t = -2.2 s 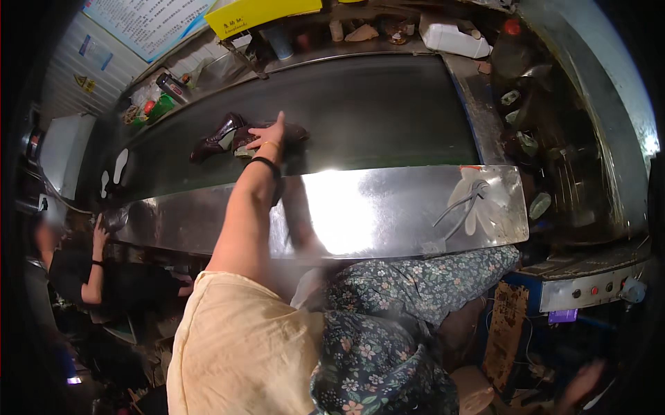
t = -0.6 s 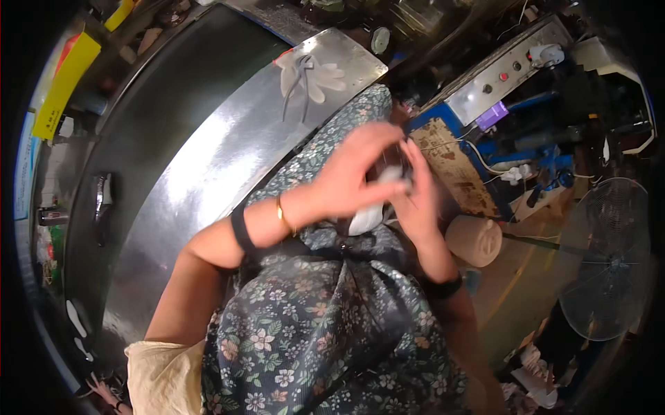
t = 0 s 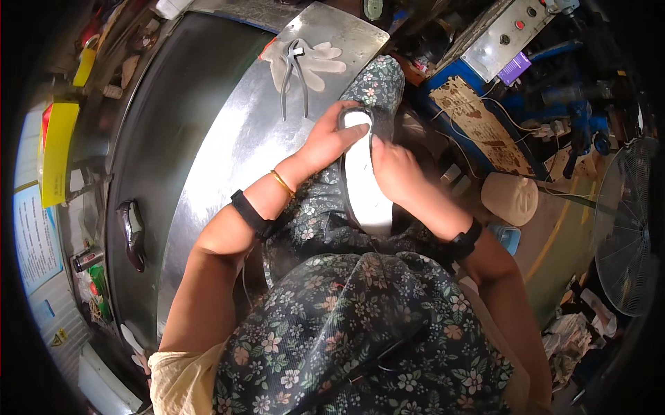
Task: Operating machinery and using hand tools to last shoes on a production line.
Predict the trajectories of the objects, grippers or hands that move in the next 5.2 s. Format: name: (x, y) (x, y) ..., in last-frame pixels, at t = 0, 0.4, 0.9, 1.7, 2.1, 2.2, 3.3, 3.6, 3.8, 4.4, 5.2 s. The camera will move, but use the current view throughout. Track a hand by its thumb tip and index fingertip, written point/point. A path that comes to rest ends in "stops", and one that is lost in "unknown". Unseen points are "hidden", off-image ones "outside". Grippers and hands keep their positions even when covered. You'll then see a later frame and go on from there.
dark brown leather shoe on a last: (366, 174) (370, 168) (344, 160) (351, 164) (353, 158) (350, 154) (271, 116) stops
dark brown leather shoe on a last: (650, 170) (650, 170) (650, 170) (650, 170) (650, 170) (650, 170) (326, 201) (375, 210) (376, 181) (355, 141) (368, 175)
left hand: (366, 125)/(361, 105) (355, 107)/(362, 98) (337, 119)/(319, 130) (358, 91)/(341, 109) (348, 185)/(347, 154) (336, 172)/(339, 136) (303, 67)/(339, 70) (362, 127)/(378, 130) (361, 93)/(388, 98) (358, 91)/(366, 92) (352, 123)/(368, 99)
right hand: (372, 142)/(376, 147) (375, 152)/(380, 133) (351, 134)/(368, 119) (363, 81)/(369, 88) (373, 70)/(358, 82) (391, 62)/(380, 69) (392, 124)/(389, 72) (393, 106)/(348, 123) (418, 87)/(371, 88) (370, 98)/(366, 83) (407, 123)/(379, 83)

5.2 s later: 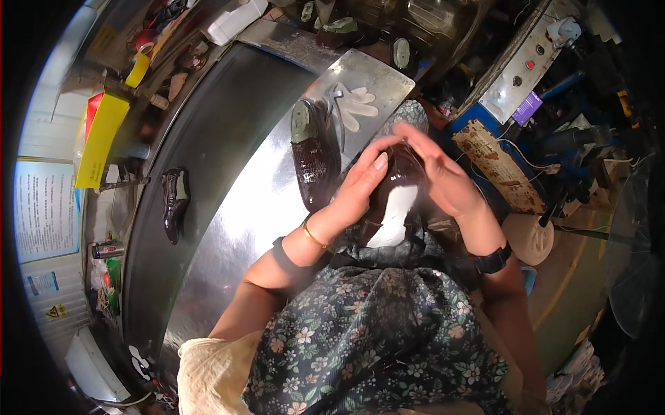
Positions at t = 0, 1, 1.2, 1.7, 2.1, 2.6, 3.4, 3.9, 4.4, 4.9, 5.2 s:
dark brown leather shoe on a last: (395, 197) (427, 263) (413, 222) (309, 220) (334, 203) (341, 219) (403, 204) (407, 201) (402, 202) (396, 207) (392, 207)
metal lasting pliers: (336, 112) (336, 112) (336, 112) (336, 112) (338, 99) (370, 122) (432, 174) (427, 175) (426, 186) (406, 190) (391, 189)
left hand: (383, 159)/(396, 140) (422, 283)/(413, 236) (399, 197)/(399, 200) (277, 196)/(294, 180) (344, 213)/(325, 172) (323, 208)/(317, 178) (399, 135)/(401, 133) (404, 135)/(405, 134) (397, 134)/(400, 133) (389, 140)/(394, 139) (393, 147)/(390, 144)
right hand: (426, 160)/(406, 127) (393, 291)/(422, 233) (386, 248)/(414, 217) (331, 135)/(334, 126) (332, 120)/(338, 112) (342, 89)/(348, 90) (436, 202)/(447, 182) (431, 201)/(440, 197) (424, 209)/(417, 212) (399, 209)/(401, 222) (388, 216)/(397, 219)

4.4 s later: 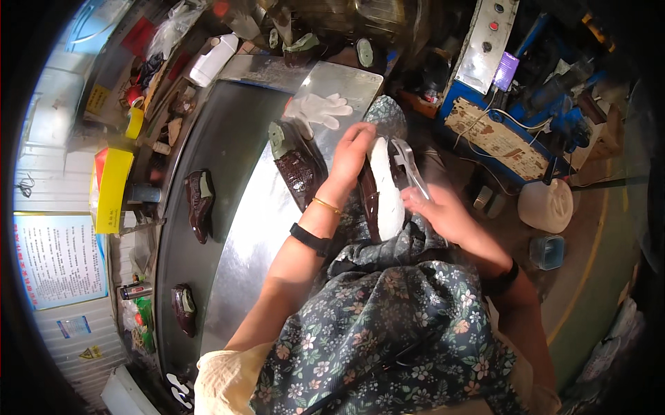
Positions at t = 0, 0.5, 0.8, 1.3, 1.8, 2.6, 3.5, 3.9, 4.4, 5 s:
dark brown leather shoe on a last: (297, 164) (297, 164) (297, 164) (297, 164) (297, 164) (297, 164) (297, 164) (294, 157) (289, 162) (605, 62)
dark brown leather shoe on a last: (382, 190) (379, 196) (371, 195) (370, 195) (374, 189) (376, 192) (329, 51) (325, 34) stops
dark brown leather shoe on a last: (365, 53) (365, 53) (365, 53) (365, 53) (365, 53) (365, 53) (365, 53) (365, 55) (342, 41) (342, 41)
metal lasting pliers: (409, 171) (392, 180) (379, 183) (390, 189) (375, 168) (318, 129) stops
left hand: (371, 129)/(376, 127) (365, 136)/(371, 134) (368, 142)/(368, 141) (368, 150)/(361, 138) (372, 185)/(365, 134) (388, 230)/(346, 156) (297, 190)/(279, 172) (307, 164)/(277, 157) (273, 158)/(285, 149) (364, 212)/(363, 198)
right hand: (412, 194)/(409, 199) (389, 200)/(396, 213) (381, 209)/(392, 211) (392, 213)/(395, 218) (379, 179)/(395, 182) (357, 153)/(363, 164) (319, 71)/(333, 45) (364, 75)/(375, 53) (306, 140)/(307, 109) (600, 82)/(608, 58)

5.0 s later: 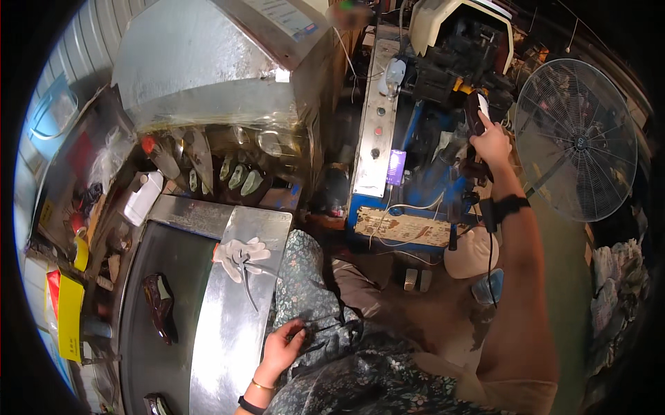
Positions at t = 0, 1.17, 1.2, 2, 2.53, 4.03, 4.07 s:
dark brown leather shoe on a last: (478, 116) (470, 109) (470, 108) (473, 95) (478, 122) stops
dark brown leather shoe on a last: (159, 306) (159, 306) (159, 306) (159, 306) (165, 284) (311, 309) (311, 309)
left hand: (304, 333)/(300, 322) (310, 329)/(306, 321) (308, 330)/(304, 322) (196, 325)/(177, 314) (175, 310)/(160, 304) (301, 283)/(292, 266) (298, 281)/(292, 266)
right hand: (475, 140)/(480, 112) (460, 132)/(467, 109) (459, 129)/(466, 107) (463, 114)/(471, 97) (419, 292)/(420, 287) (321, 292)/(318, 294) (320, 289)/(316, 295)

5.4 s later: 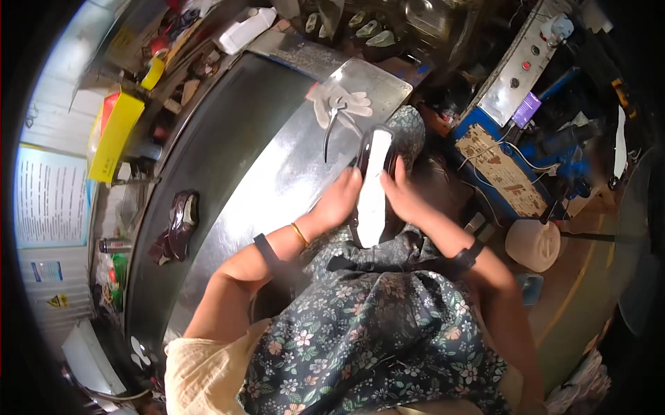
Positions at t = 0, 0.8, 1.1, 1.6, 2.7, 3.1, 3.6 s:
dark brown leather shoe on a last: (620, 143) (620, 143) (620, 143) (612, 124) (406, 60) (399, 57) (399, 57)
dark brown leather shoe on a last: (374, 187) (373, 174) (314, 156) (296, 154) (298, 141) (336, 129) (625, 121)
left hand: (358, 175)/(353, 163) (361, 203)/(362, 182) (304, 188)/(297, 158) (372, 200)/(373, 180) (301, 161)/(277, 143) (318, 125)/(338, 127) (349, 202)/(348, 184)
right hand: (387, 167)/(400, 152) (388, 108)/(380, 117) (495, 98)/(494, 95) (588, 149)/(611, 136) (391, 69)/(423, 61) (345, 154)/(349, 112) (614, 136)/(628, 120)

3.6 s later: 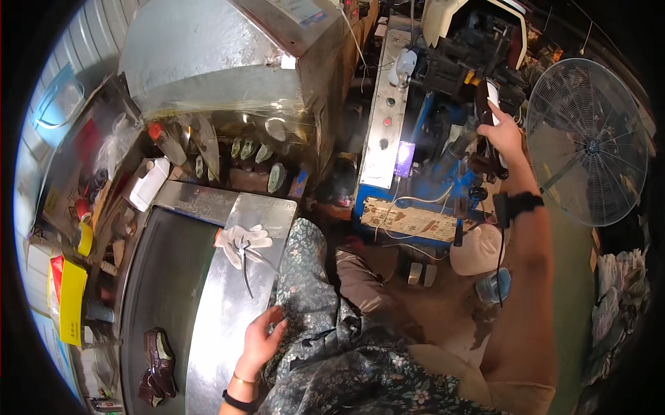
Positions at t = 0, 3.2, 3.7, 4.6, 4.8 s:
dark brown leather shoe on a last: (487, 107) (495, 119) stops
dark brown leather shoe on a last: (160, 360) (312, 304) (304, 300) (321, 302) (313, 297)
left hand: (284, 323)/(276, 309) (310, 285)/(291, 254) (289, 277)/(275, 253) (294, 275)/(291, 261) (266, 272)/(279, 271)
right hand: (483, 129)/(491, 102) (299, 277)/(292, 256) (299, 288)/(299, 271) (313, 292)/(311, 275) (308, 285)/(311, 267)

